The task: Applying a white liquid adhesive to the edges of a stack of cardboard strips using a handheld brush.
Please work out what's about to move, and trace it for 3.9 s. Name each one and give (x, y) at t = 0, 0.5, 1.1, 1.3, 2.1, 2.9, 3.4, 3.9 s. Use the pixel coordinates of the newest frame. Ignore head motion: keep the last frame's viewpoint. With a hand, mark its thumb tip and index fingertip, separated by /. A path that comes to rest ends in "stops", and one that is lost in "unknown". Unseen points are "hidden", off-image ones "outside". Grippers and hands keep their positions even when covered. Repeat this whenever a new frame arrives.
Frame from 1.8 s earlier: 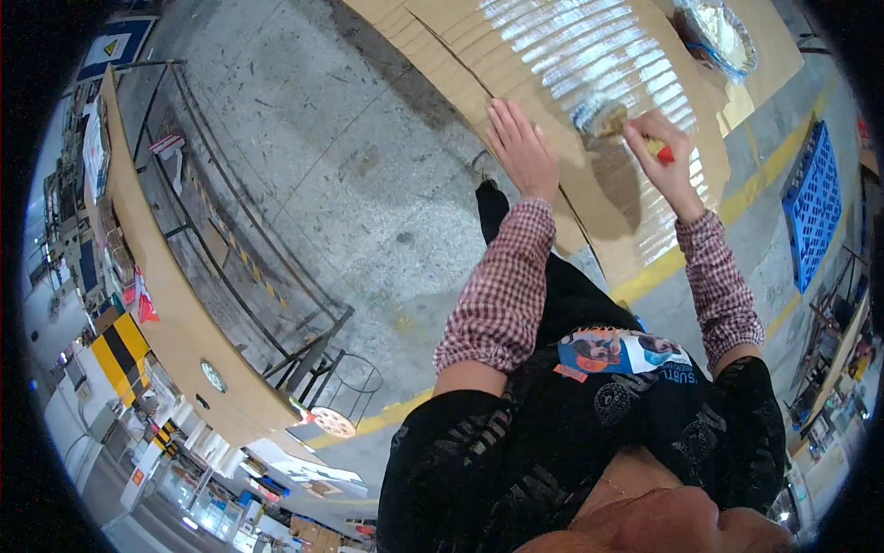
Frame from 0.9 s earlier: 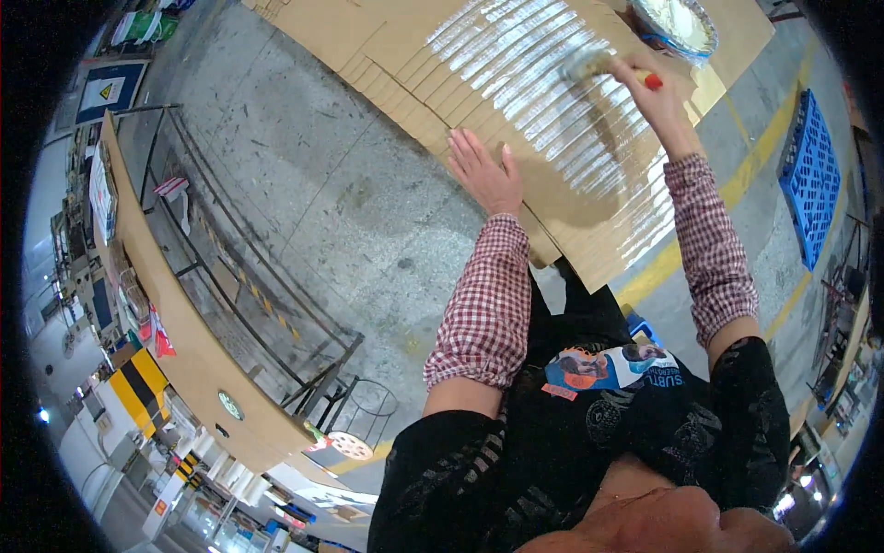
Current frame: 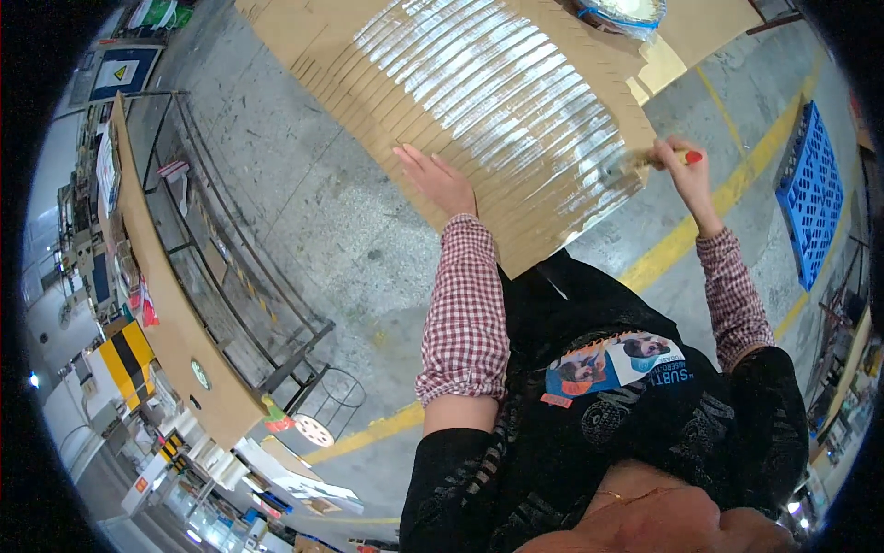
wooden brush with red tip: (649, 160) (638, 133) (567, 63) outside outside (497, 43) outside outside
right hand: (655, 145)/(654, 154) (639, 112)/(642, 127) (564, 51)/(574, 65) outside outside (490, 24)/(507, 33) outside outside

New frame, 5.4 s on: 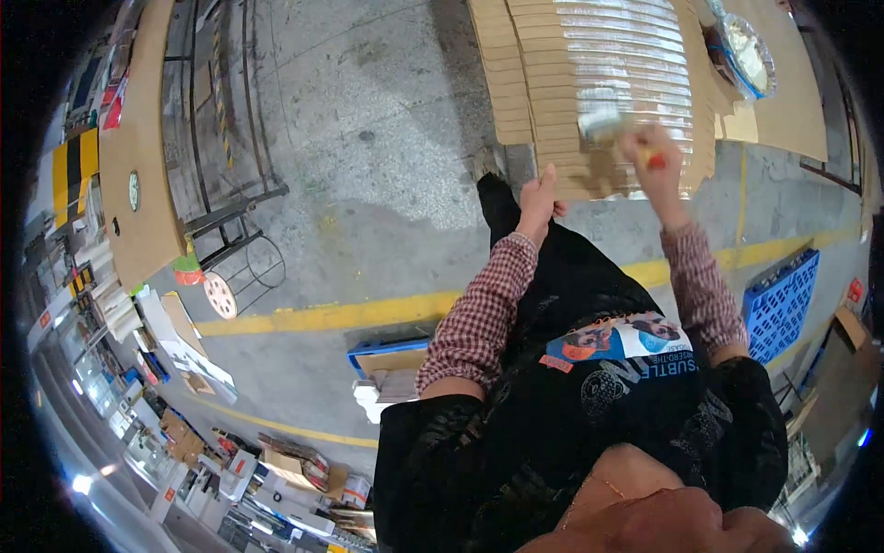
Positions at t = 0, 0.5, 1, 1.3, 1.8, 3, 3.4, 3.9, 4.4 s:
wooden brush with red tip: (619, 134) (623, 213) (655, 219) (668, 231) (678, 115) (706, 154) (702, 198) (709, 217) (703, 214)
left hand: (551, 167)/(563, 190) (547, 166)/(560, 189) (541, 168)/(555, 190) (540, 166)/(556, 189) (544, 167)/(554, 187) (540, 167)/(552, 185) (533, 166)/(546, 184) stops
right hand: (624, 142)/(633, 140) (626, 228)/(637, 225) (661, 213)/(663, 223) (678, 225)/(675, 237) (691, 118)/(690, 129) (717, 153)/(711, 163) (720, 192)/(710, 200) (724, 217)/(712, 226) (717, 217)/(707, 225)

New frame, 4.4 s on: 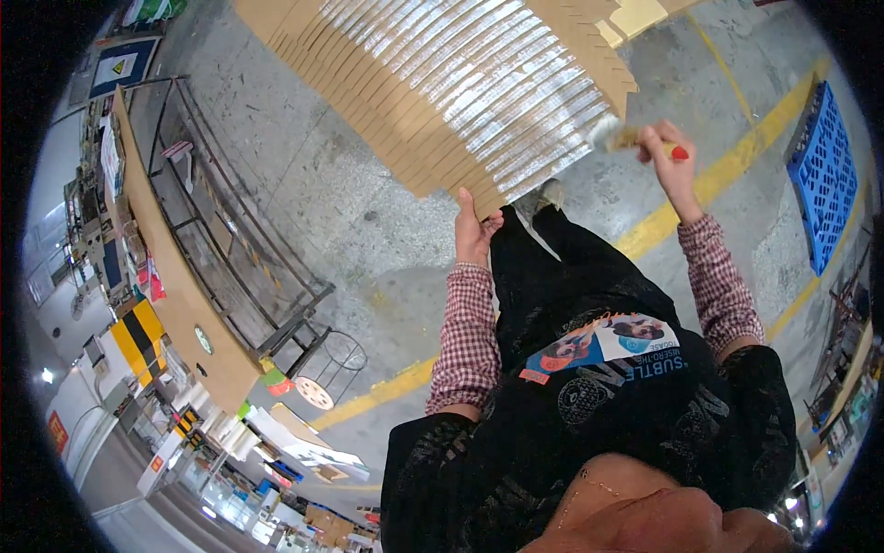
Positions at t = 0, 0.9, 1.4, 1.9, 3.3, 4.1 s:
wooden brush with red tip: (634, 138) (597, 192) (665, 101) (622, 126) (554, 184) (538, 170)
left hand: (459, 190)/(488, 198) (460, 191)/(490, 201) (467, 190)/(487, 199) (463, 189)/(482, 197) (476, 179)/(496, 193) (480, 179)/(497, 191)
right hand: (648, 132)/(647, 146) (603, 197)/(608, 202) (702, 117)/(688, 107) (634, 111)/(627, 125) (568, 179)/(569, 183) (547, 159)/(557, 165)

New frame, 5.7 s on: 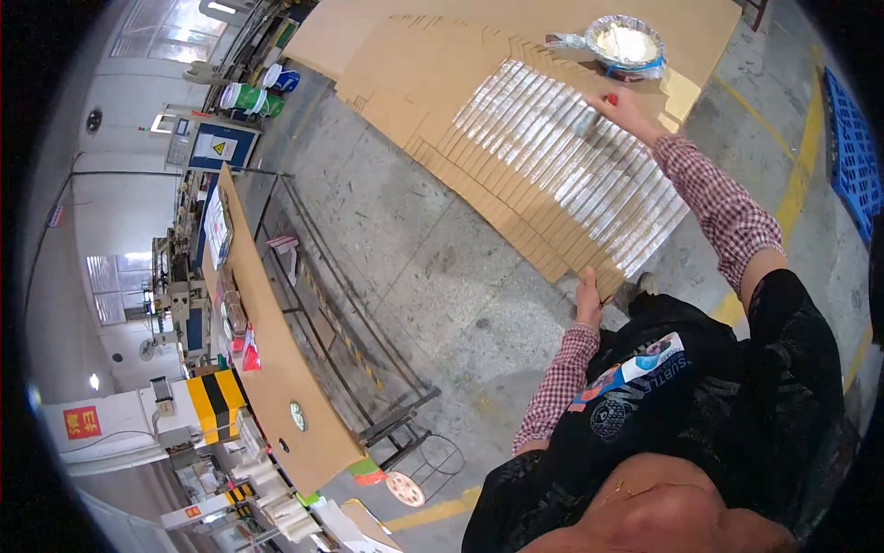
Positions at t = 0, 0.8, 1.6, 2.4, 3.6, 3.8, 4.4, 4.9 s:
wooden brush with red tip: (597, 108) (643, 137) (615, 152) (750, 243) (824, 232) (825, 184) (844, 161) (807, 72)
left hand: (588, 266)/(598, 267) (588, 266)/(601, 270) (591, 268)/(600, 274) (575, 286)/(582, 290) unknown
right hand: (589, 98)/(601, 105) (651, 119)/(658, 135) (620, 132)/(620, 144) (781, 251)/(766, 247) (839, 248)/(833, 246) (844, 198)/(837, 197) (861, 178)/(857, 175) unknown

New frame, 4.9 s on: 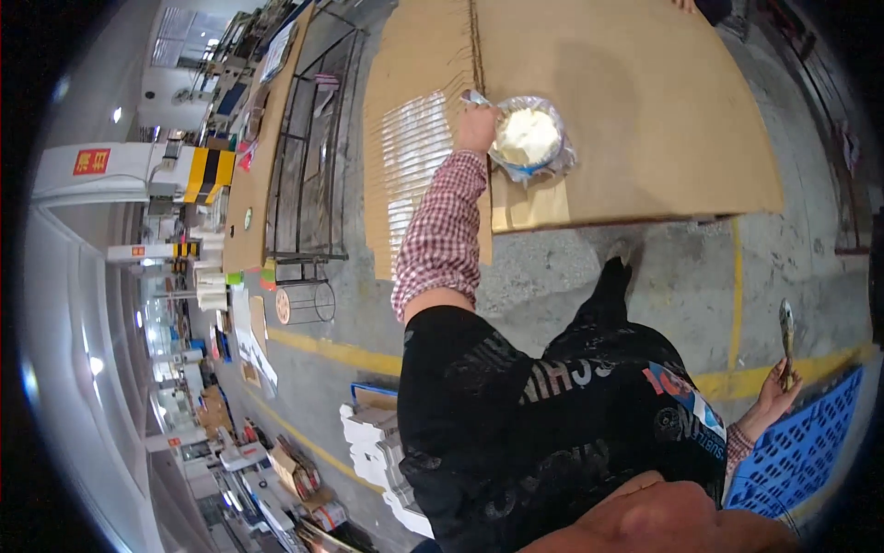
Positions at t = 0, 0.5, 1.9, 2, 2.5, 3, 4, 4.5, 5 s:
wooden brush with red tip: (787, 343) (792, 246) (690, 133) (679, 141) (692, 114) (594, 135) (406, 220) (406, 230) (404, 237)
plastic-lined blue glue pot with handle: (528, 137) (519, 161) (644, 116) stops
left hand: (493, 119)/(498, 113) (480, 118)/(481, 118) (671, 178)/(670, 190) (661, 187)/(665, 197) (613, 214)/(621, 217) (556, 285)/(563, 285) (517, 292)/(517, 283) (521, 286)/(526, 277) (518, 284)/(510, 274)
right hand: (799, 378)/(794, 372) (816, 279)/(809, 275) (708, 155)/(702, 145) (691, 159)/(685, 151) (715, 123)/(705, 114) (620, 123)/(610, 119) (418, 226)/(411, 225) (413, 236)/(410, 233) (414, 242)/(408, 239)

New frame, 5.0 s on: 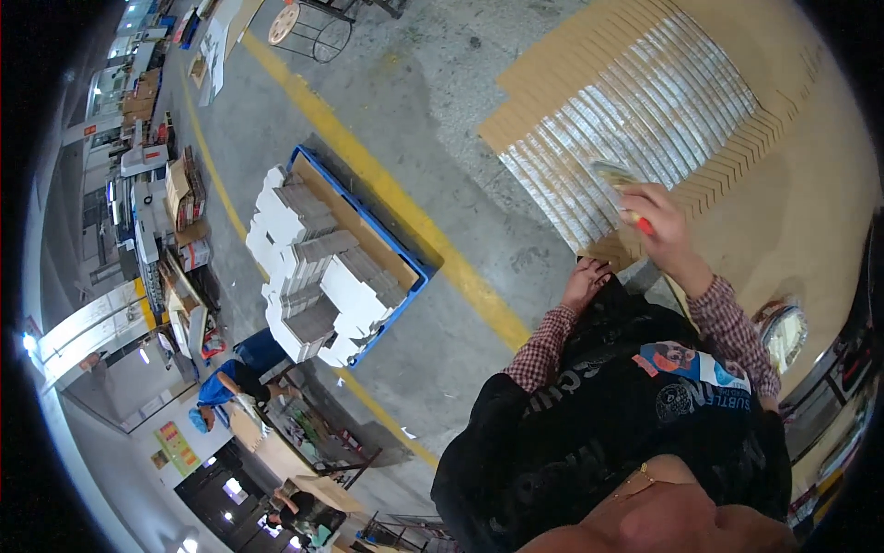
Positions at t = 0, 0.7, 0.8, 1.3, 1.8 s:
wooden brush with red tip: (623, 192) (687, 171) (744, 152) (790, 256) (772, 423)
left hand: (598, 276)/(599, 257) (600, 275)/(610, 263) (601, 273)/(611, 265) (577, 297)/(577, 298) (714, 349)/(712, 345)
right hand: (628, 217)/(626, 205) (697, 196)/(696, 185) (748, 176)/(749, 166) (784, 282)/(791, 277) (755, 432)/(762, 430)

